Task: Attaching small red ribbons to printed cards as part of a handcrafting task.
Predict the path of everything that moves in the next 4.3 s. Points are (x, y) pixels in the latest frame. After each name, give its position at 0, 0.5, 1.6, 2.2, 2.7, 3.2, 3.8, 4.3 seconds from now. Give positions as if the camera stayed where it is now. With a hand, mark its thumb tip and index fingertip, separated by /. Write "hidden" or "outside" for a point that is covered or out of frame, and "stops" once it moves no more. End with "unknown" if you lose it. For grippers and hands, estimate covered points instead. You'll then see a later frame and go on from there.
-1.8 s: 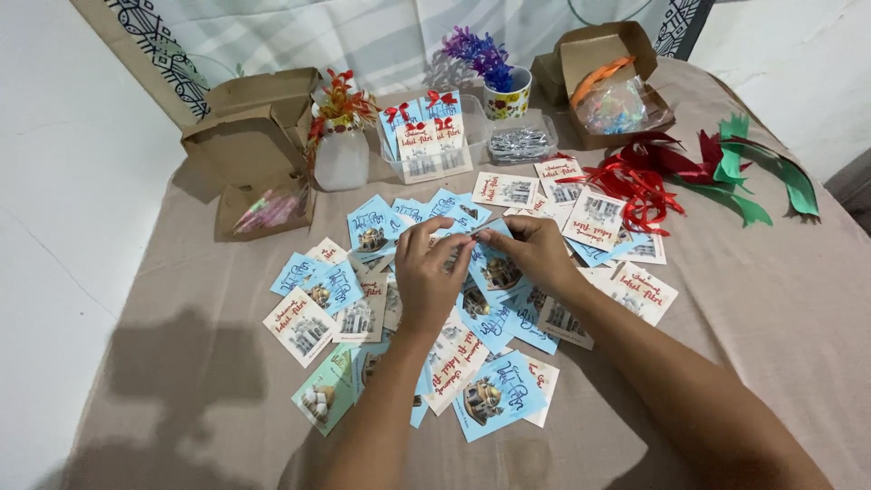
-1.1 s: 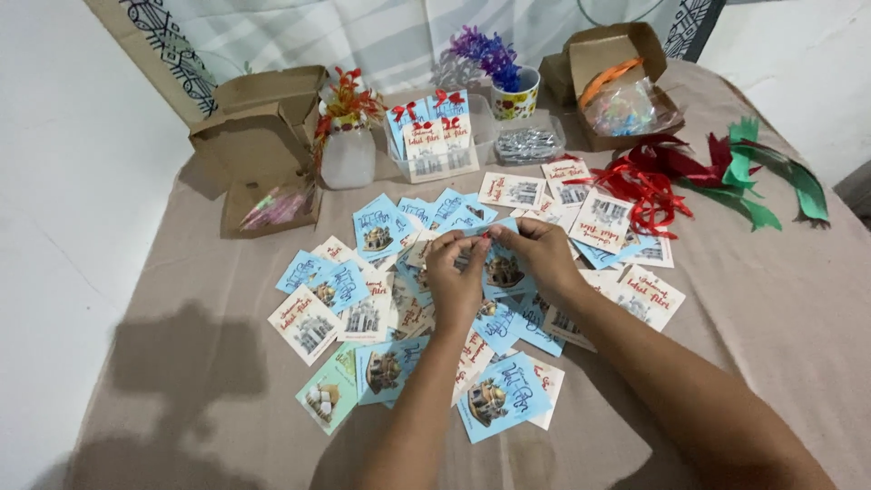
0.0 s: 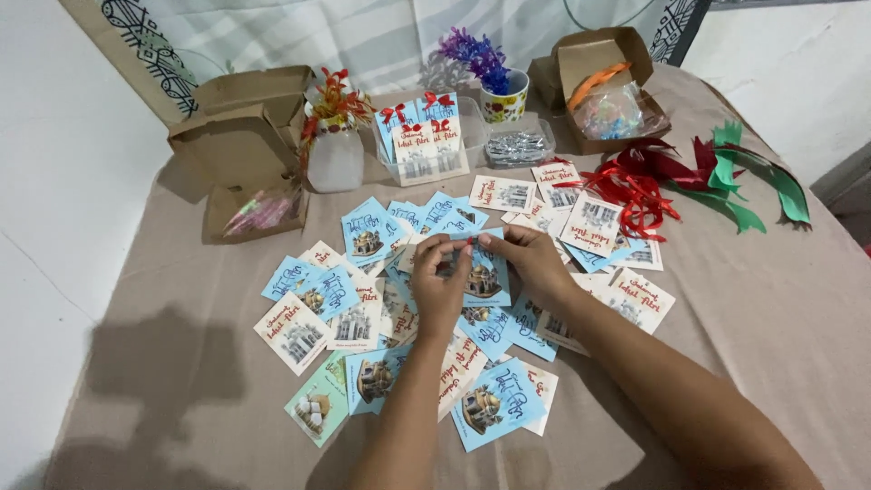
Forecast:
right hand: (478, 239)/(484, 250) (478, 244)/(478, 239) (474, 256)/(472, 243) (475, 255)/(483, 241) (467, 263)/(472, 256) (470, 260)/(471, 255) stops

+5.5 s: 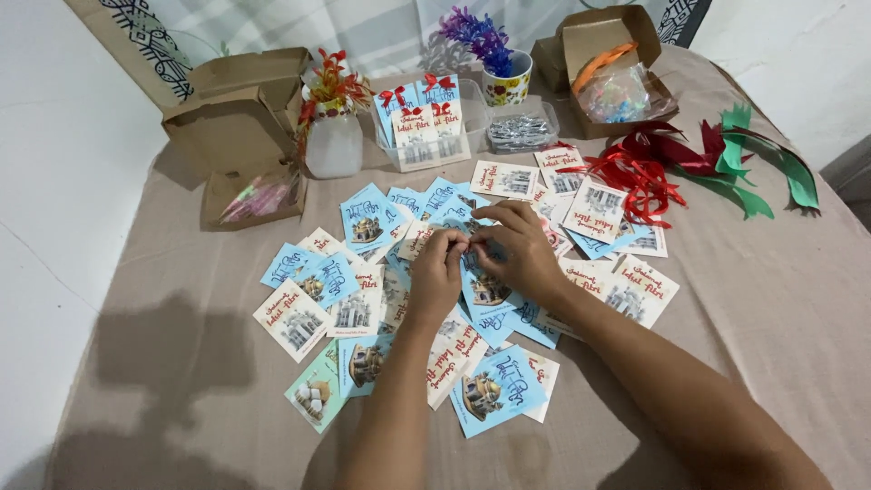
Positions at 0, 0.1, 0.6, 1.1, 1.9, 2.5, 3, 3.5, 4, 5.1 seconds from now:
blue printed greeting card: (487, 279) (486, 280) (488, 280) (488, 279) (483, 258) (486, 254) (488, 249) (487, 249) (488, 259) (493, 263)
right hand: (472, 245)/(470, 238) (472, 246)/(468, 239) (472, 246)/(469, 238) (473, 246)/(471, 238) (466, 244)/(470, 235) (470, 242)/(470, 236) (475, 236)/(474, 231) (477, 240)/(473, 233) (474, 244)/(472, 236) (478, 231)/(475, 219)

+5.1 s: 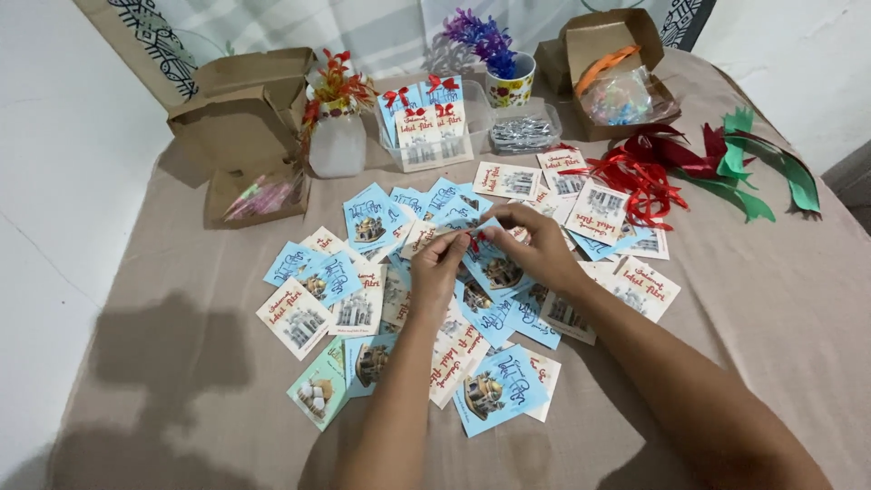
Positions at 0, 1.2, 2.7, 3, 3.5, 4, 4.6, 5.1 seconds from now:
left hand: (465, 234)/(471, 229) (477, 239)/(468, 232) (475, 240)/(474, 236) (474, 239)/(474, 235) (485, 238)/(480, 232) (489, 247)/(485, 242) (487, 245)/(484, 256) (486, 249)/(488, 256)
right hand: (482, 231)/(479, 219) (489, 232)/(483, 232) (480, 233)/(479, 236) (481, 234)/(482, 239) (485, 232)/(485, 233) (482, 230)/(475, 232) (496, 221)/(481, 226) (488, 239)/(484, 237)

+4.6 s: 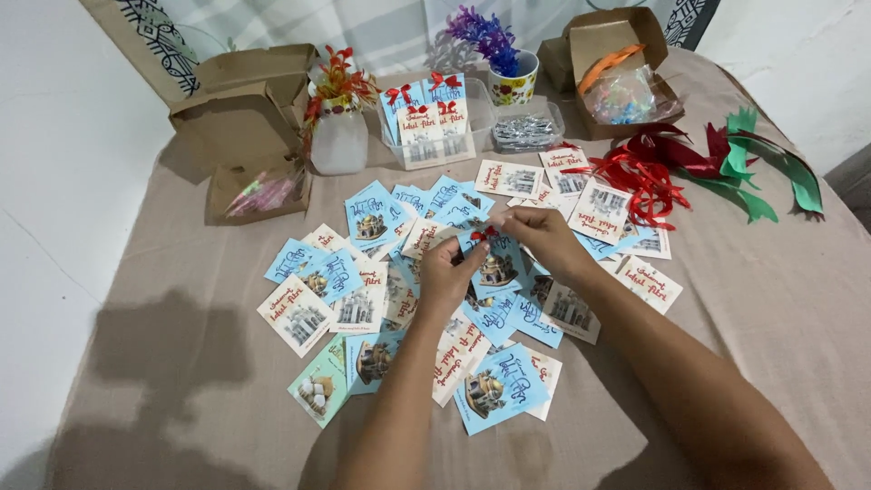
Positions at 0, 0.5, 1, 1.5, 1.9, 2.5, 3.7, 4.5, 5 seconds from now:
left hand: (489, 244)/(486, 255) (489, 247)/(490, 254) (479, 236)/(477, 257) (469, 226)/(471, 231) (471, 226)/(472, 232) (469, 235)/(470, 233) (488, 236)/(481, 249) (491, 239)/(483, 258) (484, 245)/(485, 246)
right hand: (498, 219)/(483, 224) (491, 237)/(487, 235) (500, 219)/(492, 230) (489, 234)/(488, 238) (485, 231)/(490, 208) (484, 233)/(484, 229) (486, 230)/(486, 224) (483, 241)/(482, 232) (488, 241)/(484, 233)

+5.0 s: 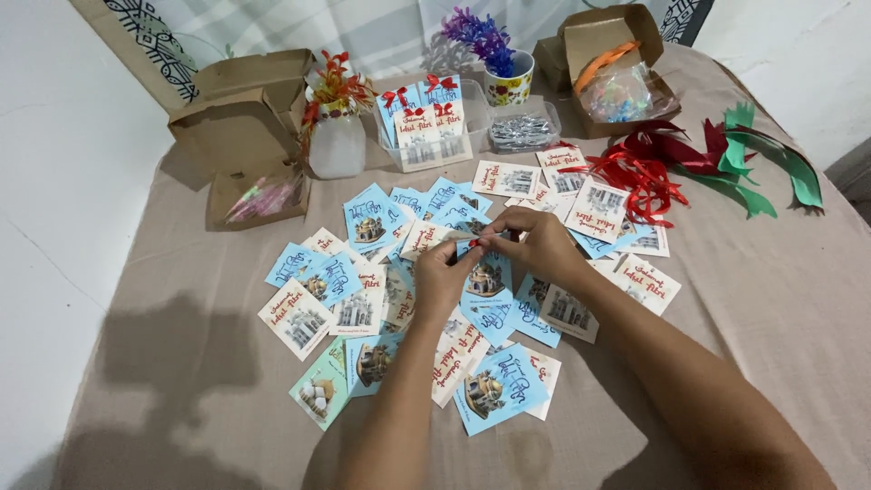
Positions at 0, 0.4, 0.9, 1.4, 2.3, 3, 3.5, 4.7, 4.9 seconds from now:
blue printed greeting card: (485, 268) (483, 268) (484, 267) (482, 268) (480, 249) (486, 257) stops
small red ribbon bow: (475, 244) (476, 240) (478, 240) (478, 240) (475, 221) (479, 234) (481, 232) (480, 242) (478, 235)
left hand: (481, 246)/(482, 247) (479, 247)/(477, 254) (486, 244)/(480, 251) (485, 244)/(474, 259) (490, 234)/(475, 268) (493, 237)/(468, 273) (492, 241)/(474, 270) (486, 244)/(480, 260) (480, 243)/(478, 260)
right hand: (484, 242)/(480, 234) (479, 238)/(482, 233) (481, 238)/(478, 242) (483, 236)/(480, 242) (493, 222)/(491, 229) (483, 229)/(479, 228) (481, 227)/(481, 232) (484, 236)/(485, 240) (492, 222)/(487, 236)

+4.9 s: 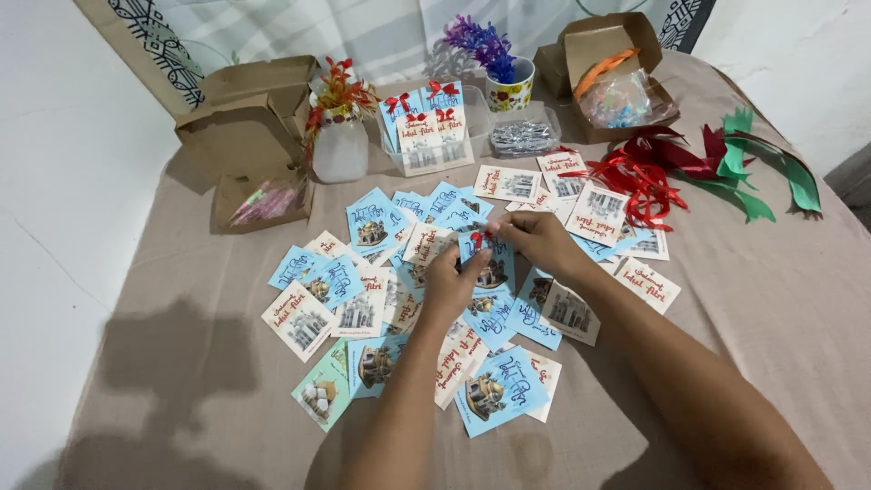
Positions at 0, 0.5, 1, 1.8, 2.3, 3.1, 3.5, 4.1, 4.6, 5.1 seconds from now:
blue printed greeting card: (486, 261) (488, 247) (499, 204) (457, 83) (450, 121) (446, 132) stops
small red ribbon bow: (479, 238) (485, 221) (503, 175) (458, 55) (445, 105) (439, 112) stops
thin red ribbon strip: hidden hidden hidden hidden hidden hidden hidden hidden (635, 172) (518, 195)
left hand: (481, 246)/(479, 263) (495, 242)/(483, 266) (489, 252)/(483, 251) (487, 258)/(488, 245) (487, 262)/(483, 249) (486, 258)/(485, 251) (491, 256)/(490, 254) (488, 255)/(490, 254) (487, 258)/(490, 255) (488, 249)/(461, 225)
right hand: (493, 226)/(488, 239) (502, 218)/(501, 234) (522, 189)/(520, 181) (482, 58)/(481, 59) (475, 104)/(470, 94) (478, 97)/(469, 87) (528, 128)/(526, 121) (607, 177)/(617, 159) (636, 166)/(631, 165) (529, 191)/(523, 189)

